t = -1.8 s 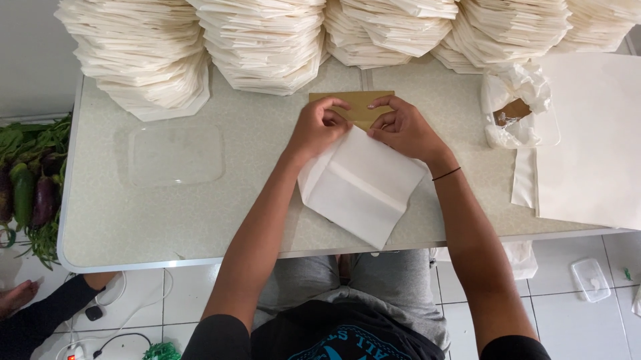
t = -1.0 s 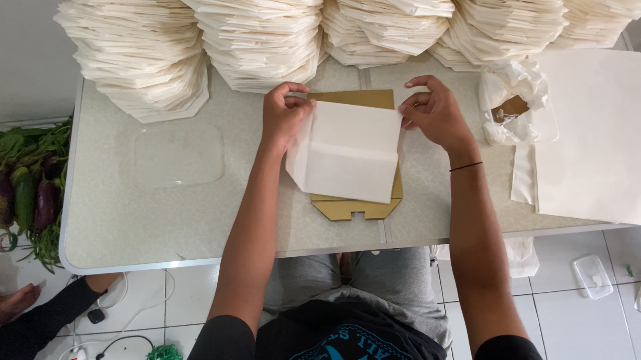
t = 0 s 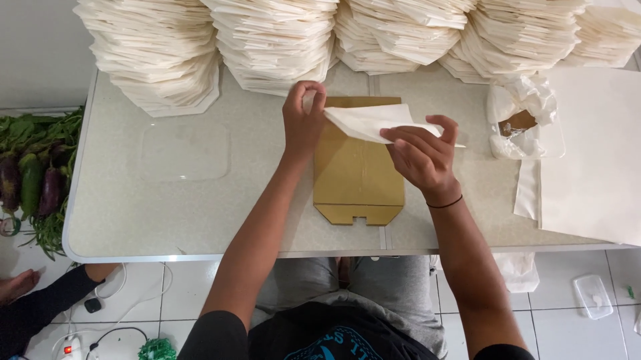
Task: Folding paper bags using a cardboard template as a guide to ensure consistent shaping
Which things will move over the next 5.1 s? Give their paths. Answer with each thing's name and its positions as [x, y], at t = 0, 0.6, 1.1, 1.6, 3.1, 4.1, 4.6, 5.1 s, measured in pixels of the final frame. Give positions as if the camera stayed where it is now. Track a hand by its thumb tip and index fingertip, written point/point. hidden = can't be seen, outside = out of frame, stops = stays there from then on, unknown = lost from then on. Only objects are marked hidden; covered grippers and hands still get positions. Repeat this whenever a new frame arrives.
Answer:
white paper bag: [376, 122] [391, 104] [389, 101] [376, 95] [390, 101] [392, 101] [394, 102] [390, 107]
left hand: [323, 89]/[324, 90] [368, 127]/[368, 125] [371, 129]/[374, 127] [336, 101]/[339, 102] [371, 125]/[370, 127] [363, 119]/[365, 121] [357, 117]/[360, 119] [338, 103]/[342, 103]
right hand: [385, 133]/[392, 143] [380, 126]/[389, 122] [378, 128]/[390, 123] [417, 103]/[424, 96] [383, 124]/[392, 119] [389, 124]/[399, 124] [394, 124]/[404, 128] [394, 125]/[407, 137]

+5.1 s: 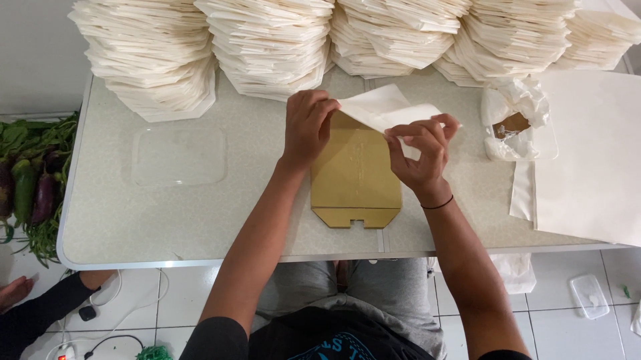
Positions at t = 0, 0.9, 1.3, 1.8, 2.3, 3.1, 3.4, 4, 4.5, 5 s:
white paper bag: [387, 110] [369, 179] [366, 195] [351, 186] [347, 164] [352, 204] [358, 205] [359, 198] [360, 204] [364, 207]
left hand: [335, 106]/[339, 107] [344, 123]/[347, 104] [347, 140]/[358, 121] [337, 130]/[339, 104] [325, 114]/[322, 96] [352, 146]/[358, 122] [359, 148]/[362, 125] [352, 146]/[361, 121] stops
right hand: [391, 128]/[404, 139] [391, 121]/[415, 91] [378, 143]/[386, 109] [380, 145]/[385, 110] [422, 111]/[435, 89] [382, 153]/[379, 120] [377, 152]/[376, 117] [382, 145]/[388, 108] [376, 153]/[378, 115] [374, 156]/[374, 117]

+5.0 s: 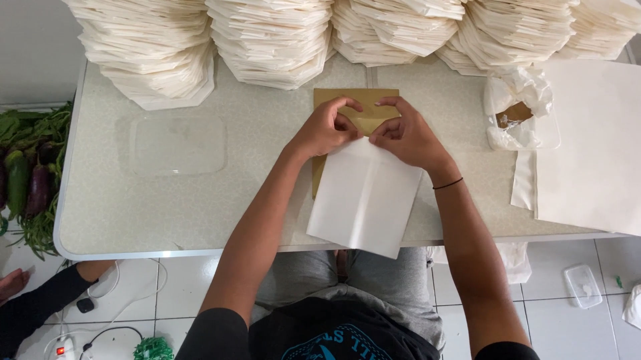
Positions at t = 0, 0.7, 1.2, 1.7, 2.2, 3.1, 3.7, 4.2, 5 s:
white paper bag: [366, 196] [362, 199] [363, 194] [361, 194] [367, 177] [392, 57] [378, 43] [370, 42] [392, 42]
left hand: [356, 138]/[364, 113] [358, 141]/[362, 116] [357, 137]/[360, 113] [359, 142]/[365, 118] [344, 132]/[350, 111] [343, 126]/[352, 100] [367, 118]/[355, 95] [364, 112]/[347, 89] [366, 114]/[348, 92]
right hand: [375, 144]/[376, 104] [376, 138]/[381, 100] [380, 136]/[385, 100] [377, 139]/[383, 100] [396, 124]/[405, 90] [461, 80]/[482, 71] [380, 113]/[412, 76] [397, 103]/[431, 69] [397, 105]/[425, 73]

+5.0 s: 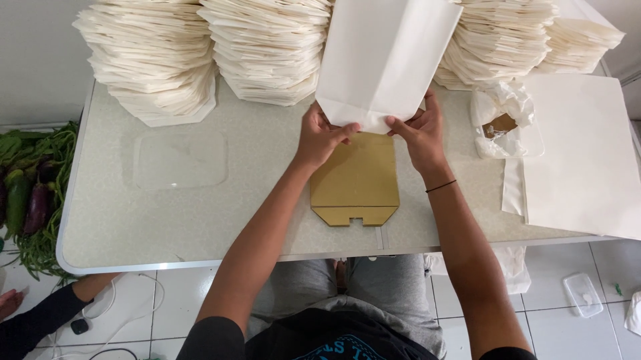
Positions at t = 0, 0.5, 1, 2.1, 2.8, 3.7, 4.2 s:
white paper bag: [382, 60] [378, 58] [375, 61] [373, 53] [359, 61] [400, 81] [372, 118]
left hand: [360, 126]/[342, 106] [359, 124]/[345, 105] [354, 123]/[339, 101] [351, 122]/[323, 87] [364, 127]/[351, 111] [373, 148]/[369, 131] [339, 109]/[341, 103]
right hand: [388, 118]/[413, 88] [373, 130]/[396, 98] [396, 114]/[420, 84] [387, 118]/[409, 87] [387, 115]/[404, 91] [468, 90]/[481, 93] [462, 88]/[478, 82]

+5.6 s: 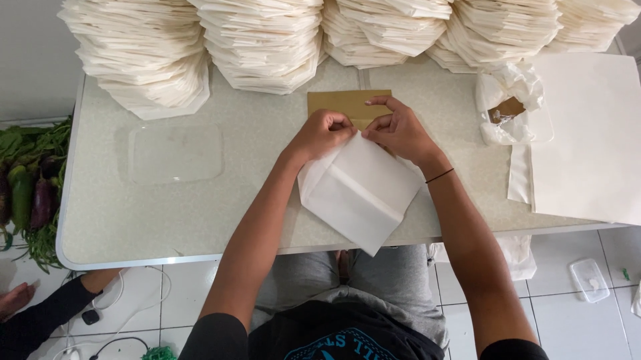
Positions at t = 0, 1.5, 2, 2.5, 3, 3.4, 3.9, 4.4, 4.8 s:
white paper bag: [361, 190] [369, 191] [359, 170] [349, 149] [359, 189] [369, 177] [363, 193] [372, 182] [364, 192]
left hand: [354, 133]/[357, 138] [362, 138]/[363, 136] [341, 119]/[344, 120] [322, 103]/[323, 103] [351, 130]/[352, 127] [345, 119]/[346, 123] [355, 134]/[356, 139] [353, 128]/[355, 133] [357, 137]/[359, 141]
right hand: [368, 140]/[366, 104] [371, 149]/[365, 112] [383, 135]/[379, 99] [408, 111]/[416, 80] [388, 123]/[385, 100] [387, 137]/[384, 100] [379, 131]/[380, 97] [384, 127]/[385, 90] [373, 140]/[369, 103]

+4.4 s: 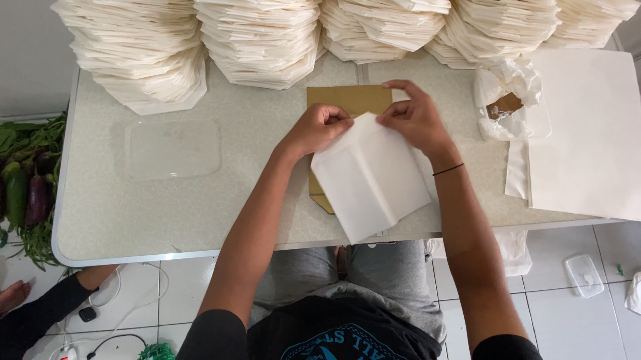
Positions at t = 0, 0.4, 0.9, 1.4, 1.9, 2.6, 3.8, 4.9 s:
white paper bag: [371, 177] [362, 188] [362, 179] [357, 178] [363, 173] [384, 139] [363, 47] [358, 47]
left hand: [351, 123]/[354, 128] [356, 132]/[358, 136] [348, 121]/[348, 127] [344, 121]/[346, 129] [350, 123]/[351, 130] [322, 103]/[324, 118] [353, 115]/[345, 101] [358, 115]/[346, 105]
right hand: [383, 122]/[384, 85] [372, 135]/[368, 98] [379, 128]/[377, 94] [379, 126]/[379, 89] [385, 116]/[391, 81] [427, 84]/[443, 68] [376, 113]/[398, 77] [385, 99]/[411, 68]

